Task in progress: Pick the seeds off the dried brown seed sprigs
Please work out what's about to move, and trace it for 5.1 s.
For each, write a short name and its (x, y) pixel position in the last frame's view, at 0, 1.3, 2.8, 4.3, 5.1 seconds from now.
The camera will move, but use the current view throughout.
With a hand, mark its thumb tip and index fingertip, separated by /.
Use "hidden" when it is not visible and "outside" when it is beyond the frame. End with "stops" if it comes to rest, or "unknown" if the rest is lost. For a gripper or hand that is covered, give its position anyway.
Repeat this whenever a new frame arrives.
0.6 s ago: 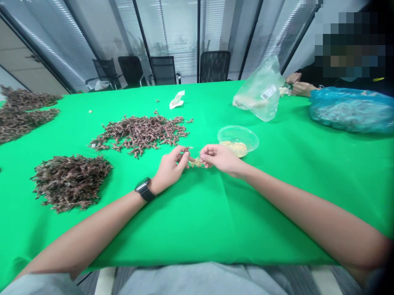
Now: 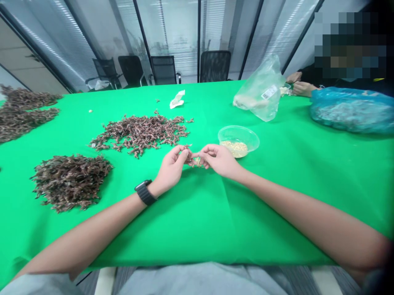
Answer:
left hand: (190, 151)/(191, 156) (190, 151)/(190, 155) (189, 150)/(189, 155) (193, 160)/(187, 166) (196, 163)/(191, 167)

